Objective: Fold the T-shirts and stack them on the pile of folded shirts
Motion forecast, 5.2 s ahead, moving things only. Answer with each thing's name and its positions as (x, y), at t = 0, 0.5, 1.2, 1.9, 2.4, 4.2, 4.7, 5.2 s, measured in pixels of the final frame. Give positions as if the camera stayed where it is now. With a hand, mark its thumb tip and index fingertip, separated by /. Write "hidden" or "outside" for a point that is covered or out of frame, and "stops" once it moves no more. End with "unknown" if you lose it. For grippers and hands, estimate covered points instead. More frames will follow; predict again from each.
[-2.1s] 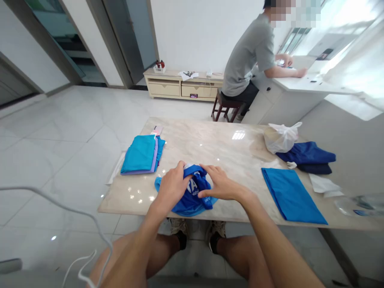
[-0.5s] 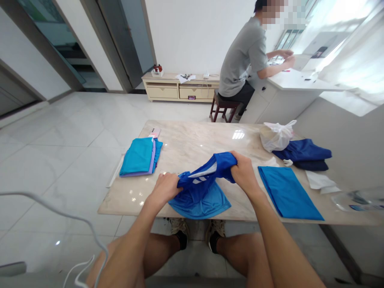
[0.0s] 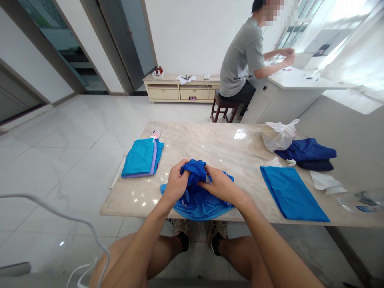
blue Yantai Marathon T-shirt: (197, 192) (204, 192) (199, 183) (197, 179) (196, 179) (225, 233) (310, 282) outside
left hand: (192, 166)/(195, 167) (195, 193)/(186, 198) (185, 175)/(179, 181) (166, 160)/(167, 158) (151, 164)/(156, 168) (153, 207)/(151, 185) unknown
right hand: (199, 183)/(196, 171) (234, 168)/(225, 161) (246, 157)/(239, 148) (240, 153)/(236, 152) (244, 159)/(235, 157) (286, 220)/(300, 213) unknown

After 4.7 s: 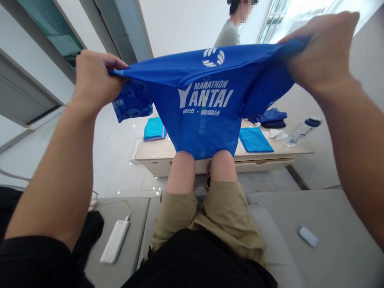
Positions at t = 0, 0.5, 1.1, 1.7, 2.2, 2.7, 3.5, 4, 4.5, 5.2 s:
blue Yantai Marathon T-shirt: (204, 100) (207, 119) (203, 142) (201, 141) (200, 145) (201, 143) (200, 136) (201, 141) stops
left hand: (134, 82)/(129, 75) (134, 104)/(138, 104) (150, 142)/(152, 144) (168, 131)/(167, 131) (186, 143)/(183, 137) (186, 128)/(183, 124) (186, 140)/(184, 134) (184, 146)/(183, 145) (174, 142)/(175, 139) (175, 142)/(175, 139)
right hand: (269, 56)/(269, 58) (290, 87)/(283, 81) (262, 124)/(259, 129) (228, 126)/(230, 126) (213, 141)/(216, 135) (210, 127)/(213, 123) (213, 139)/(216, 132) (219, 144)/(222, 145) (232, 130)/(238, 132) (234, 124)/(235, 121)

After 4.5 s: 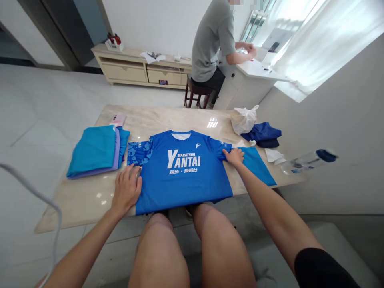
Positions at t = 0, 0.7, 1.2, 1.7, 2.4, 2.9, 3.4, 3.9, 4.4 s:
blue Yantai Marathon T-shirt: (184, 170) (184, 170) (179, 172) (181, 172) (185, 171) (186, 175) (187, 173) (192, 172) (190, 172)
left hand: (140, 178)/(141, 168) (140, 177)/(142, 168) (140, 177)/(141, 167) (140, 178)/(141, 168) (141, 179)/(143, 167) (135, 167)/(127, 167) (141, 157)/(139, 157) (179, 160)/(180, 153) (178, 163)/(178, 152)
right hand: (225, 150)/(231, 151) (230, 145)/(231, 139) (197, 141)/(194, 134) (197, 157)/(196, 147) (221, 165)/(219, 157) stops

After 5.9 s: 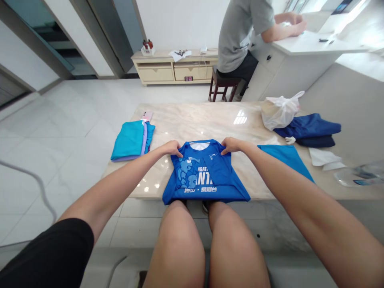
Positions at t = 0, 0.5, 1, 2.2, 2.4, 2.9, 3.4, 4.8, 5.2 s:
blue Yantai Marathon T-shirt: (203, 174) (204, 156) (200, 140) (202, 145) (201, 148) (198, 161) (197, 156) (201, 161) (202, 162)
left hand: (181, 157)/(177, 154) (172, 109)/(172, 105) (171, 134)/(175, 133) (167, 164)/(169, 163) (164, 168)/(167, 167) (183, 169)/(180, 168) (234, 209)/(237, 189) (236, 197)/(237, 191) unknown
right hand: (221, 154)/(223, 151) (228, 104)/(230, 103) (231, 130)/(229, 129) (238, 165)/(241, 168) (238, 165)/(238, 166) (233, 173)/(226, 173) (236, 160)/(231, 161) (239, 165)/(242, 172) (242, 163)/(246, 173)

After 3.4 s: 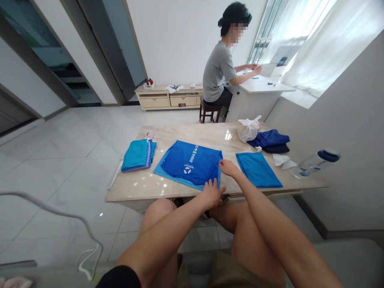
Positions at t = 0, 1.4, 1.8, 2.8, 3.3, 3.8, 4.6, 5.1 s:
blue Yantai Marathon T-shirt: (191, 164) (195, 169) (196, 170) (191, 177) stops
left hand: (221, 203)/(223, 187) (223, 194)/(224, 190) unknown
right hand: (220, 165)/(218, 167) (225, 170)/(228, 176) (226, 168)/(230, 176) (210, 154)/(214, 149) (205, 153)/(209, 146) (206, 154)/(205, 151) (202, 154)/(201, 153) (199, 154)/(198, 153)

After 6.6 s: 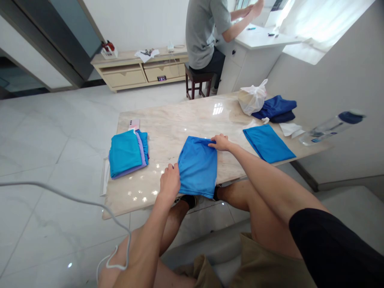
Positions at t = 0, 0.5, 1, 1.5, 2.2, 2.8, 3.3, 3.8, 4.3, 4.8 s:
blue Yantai Marathon T-shirt: (198, 166) (200, 166) (197, 170) (195, 170) (200, 169) (201, 152) (201, 142) (202, 161) (203, 160) (206, 156)
left hand: (177, 176)/(178, 168) (189, 178)/(189, 166) (183, 169)/(179, 162) (186, 167)/(181, 171) (193, 165)/(188, 167) (193, 148)/(188, 150) (185, 134)/(177, 139) (173, 148)/(169, 146) (180, 145)/(178, 144) (186, 140)/(184, 139)
right hand: (208, 145)/(210, 144) (216, 146)/(218, 147) (212, 164)/(215, 164) (206, 168)/(214, 166) (211, 163)/(216, 163) (218, 137)/(220, 140) (225, 120)/(226, 124) (221, 142)/(223, 139) (211, 152)/(216, 152) (213, 145)/(213, 141)

